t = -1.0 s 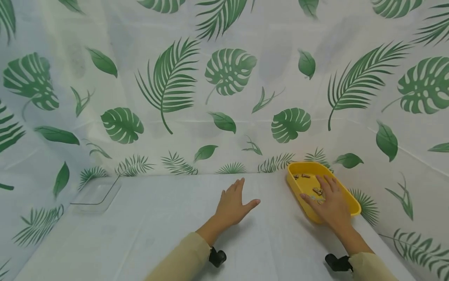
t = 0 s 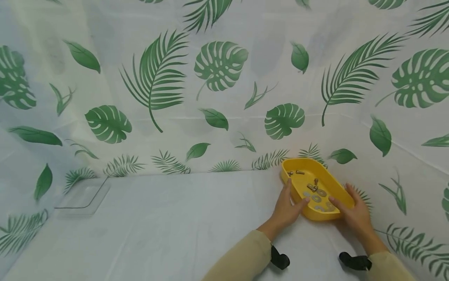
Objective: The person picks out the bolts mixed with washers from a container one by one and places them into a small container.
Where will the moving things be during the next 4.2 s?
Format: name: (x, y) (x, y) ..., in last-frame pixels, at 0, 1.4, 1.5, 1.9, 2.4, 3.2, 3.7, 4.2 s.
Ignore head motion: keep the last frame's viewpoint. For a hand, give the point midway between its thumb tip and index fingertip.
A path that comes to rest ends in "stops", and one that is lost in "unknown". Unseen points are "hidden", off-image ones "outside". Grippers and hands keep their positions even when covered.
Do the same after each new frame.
yellow plastic tray: (317, 189) (298, 190) (296, 190) (285, 191) (270, 191) (245, 191) (230, 191) (220, 192)
left hand: (306, 187) (288, 190) (286, 190) (274, 190) (257, 191) (231, 191) (216, 191) (205, 192)

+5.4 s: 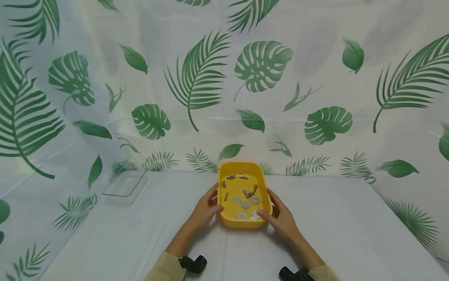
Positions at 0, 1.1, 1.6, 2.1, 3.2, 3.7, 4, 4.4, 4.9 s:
metal bolt: (255, 189) (255, 189) (255, 189) (255, 189) (260, 187) (261, 185) (262, 183) (260, 182) (255, 181)
left hand: (228, 193) (256, 182) (260, 183) (262, 186) (266, 187) (268, 186) (268, 186) (266, 184) (261, 181)

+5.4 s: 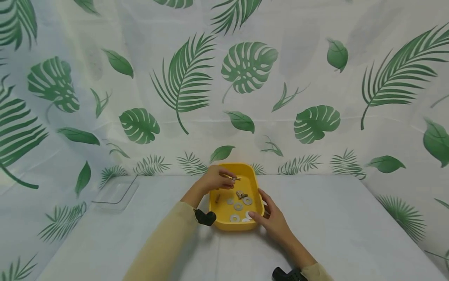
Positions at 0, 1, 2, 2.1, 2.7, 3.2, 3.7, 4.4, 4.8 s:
small clear plastic container: (116, 192) (116, 192) (116, 192) (116, 192) (116, 192) (116, 192) (122, 192) (132, 192) (138, 191)
metal bolt: (234, 180) (182, 176) (137, 176) (135, 178) (127, 182) (128, 186) hidden hidden hidden
left hand: (243, 179) (192, 174) (147, 173) (145, 175) (136, 179) (138, 184) (142, 184) (153, 184) (159, 184)

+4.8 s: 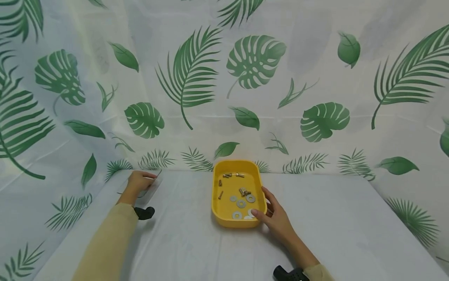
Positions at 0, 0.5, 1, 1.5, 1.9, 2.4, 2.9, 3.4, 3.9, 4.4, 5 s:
left hand: (162, 179) (163, 180) (163, 181) (163, 177) (174, 163) (208, 166) (237, 174) (251, 181) (256, 187) (257, 190) (254, 184)

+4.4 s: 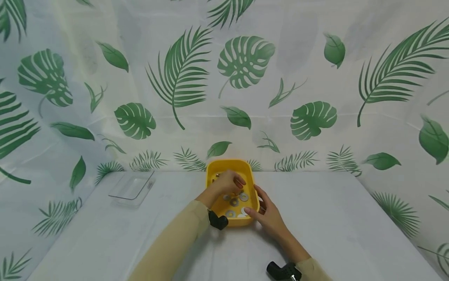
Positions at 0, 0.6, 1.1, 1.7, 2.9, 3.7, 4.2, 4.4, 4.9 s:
metal bolt: (240, 191) (242, 187) (244, 184) (245, 182) (246, 178) (246, 175) (247, 170) (241, 168) (228, 168)
left hand: (249, 188) (247, 182) (249, 183) (252, 182) (254, 178) (255, 175) (255, 170) (250, 168) (237, 167)

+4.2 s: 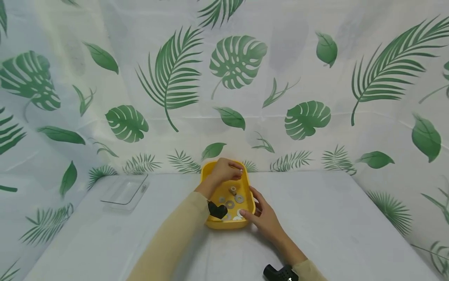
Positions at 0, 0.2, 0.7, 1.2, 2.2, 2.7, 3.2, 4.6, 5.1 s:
metal bolt: (241, 171) (236, 170) (223, 170) (200, 171) (148, 171) (136, 177) (136, 183) hidden hidden
left hand: (250, 171) (245, 169) (231, 168) (208, 169) (158, 170) (146, 175) (146, 182) (148, 186) (148, 185)

